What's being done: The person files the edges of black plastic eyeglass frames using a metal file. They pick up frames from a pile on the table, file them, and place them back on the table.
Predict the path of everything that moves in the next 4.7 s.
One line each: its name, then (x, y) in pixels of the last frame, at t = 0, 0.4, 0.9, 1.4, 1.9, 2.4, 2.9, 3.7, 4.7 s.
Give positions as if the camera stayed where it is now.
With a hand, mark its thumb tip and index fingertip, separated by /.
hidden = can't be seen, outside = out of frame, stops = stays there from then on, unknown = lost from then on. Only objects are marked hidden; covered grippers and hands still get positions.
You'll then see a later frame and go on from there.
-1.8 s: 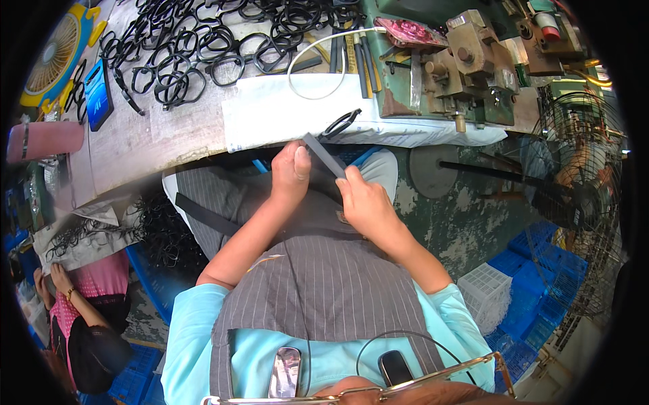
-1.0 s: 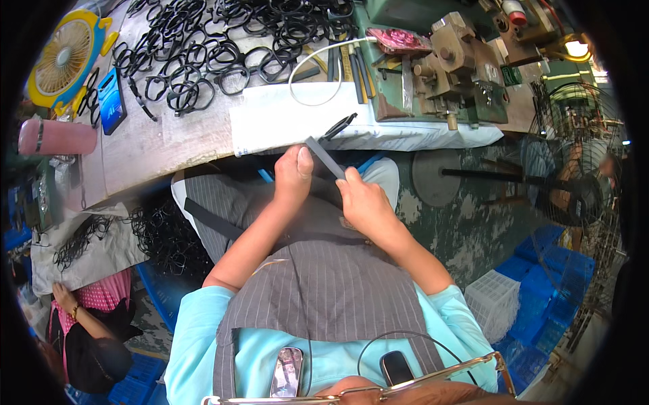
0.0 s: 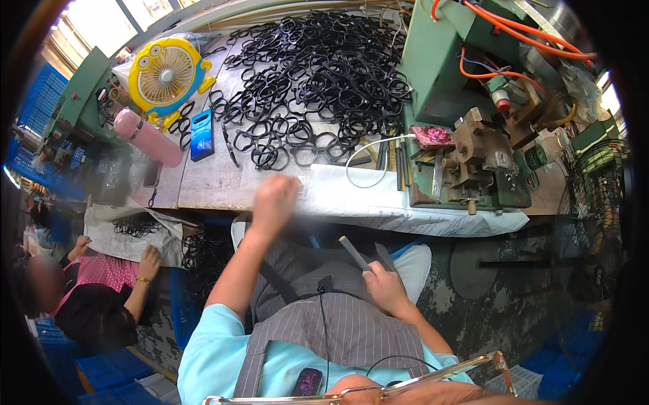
flat gray file: (355, 254) (369, 252) (378, 232) (367, 234) (372, 235) (364, 208) (366, 204) (366, 219) (373, 206)
black plastic eyeglass frame: (266, 156) (268, 156) (345, 208) (353, 217) (363, 217) stops
left hand: (297, 188)/(295, 185) (272, 153)/(271, 152) (334, 211)/(342, 224) (347, 215)/(353, 224) (353, 213)/(359, 222) (356, 213)/(362, 217) stops
right hand: (364, 274)/(367, 271) (374, 273)/(375, 271) (378, 255)/(375, 259) (370, 256)/(370, 263) (374, 253)/(378, 255) (367, 231)/(370, 235) (370, 228)/(374, 228) (371, 243)/(373, 246) (374, 228)/(379, 232)

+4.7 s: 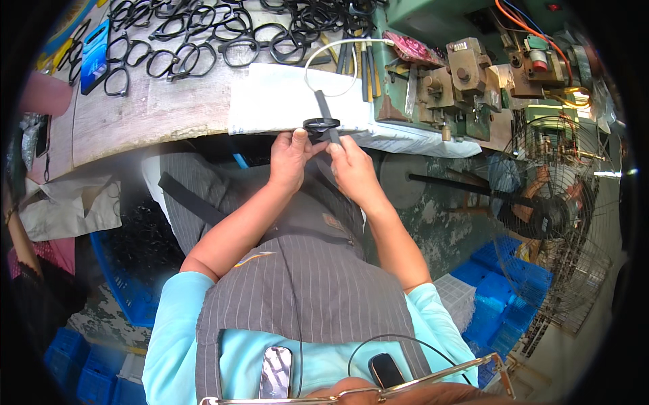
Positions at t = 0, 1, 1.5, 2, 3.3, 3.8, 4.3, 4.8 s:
flat gray file: (328, 117) (326, 153) (323, 141) (319, 120) (319, 114) (323, 126) (324, 117) (336, 161)
left hand: (301, 127)/(308, 130) (297, 131)/(310, 131) (296, 131)/(310, 132) (298, 130)/(311, 135) (301, 127)/(317, 133) (299, 126)/(315, 132) (298, 124)/(309, 138) (292, 126)/(301, 144)
right hand: (330, 146)/(333, 150) (327, 174)/(332, 172) (327, 165)/(332, 165) (325, 154)/(330, 152) (323, 141)/(326, 141) (325, 155)/(331, 157) (330, 144)/(334, 140) (343, 189)/(340, 191)

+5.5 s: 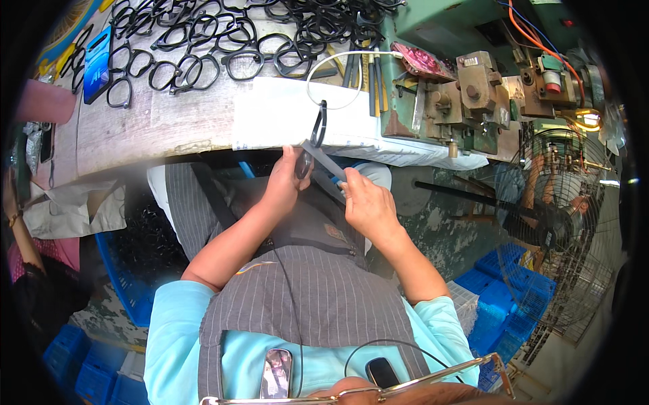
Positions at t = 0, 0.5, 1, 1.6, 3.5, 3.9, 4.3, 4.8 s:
flat gray file: (324, 161) (325, 162) (317, 158) (314, 168) (304, 151) (363, 145) (337, 146) (328, 154)
black plastic eyeglass frame: (313, 145) (316, 145) (317, 148) (314, 148) (309, 145) (323, 167) (312, 146) (299, 138)
left hand: (297, 149)/(315, 153) (322, 172)/(308, 163) (314, 161)/(307, 162) (311, 156)/(304, 159) (304, 157)/(300, 158) (298, 161)/(282, 137) (333, 172)/(329, 154) (314, 163)/(307, 160)
right hand: (344, 186)/(350, 178) (344, 189)/(352, 184) (335, 189)/(343, 183) (332, 188)/(340, 183) (323, 177)/(331, 173) (360, 175)/(361, 166) (337, 176)/(320, 170) (342, 185)/(343, 167)

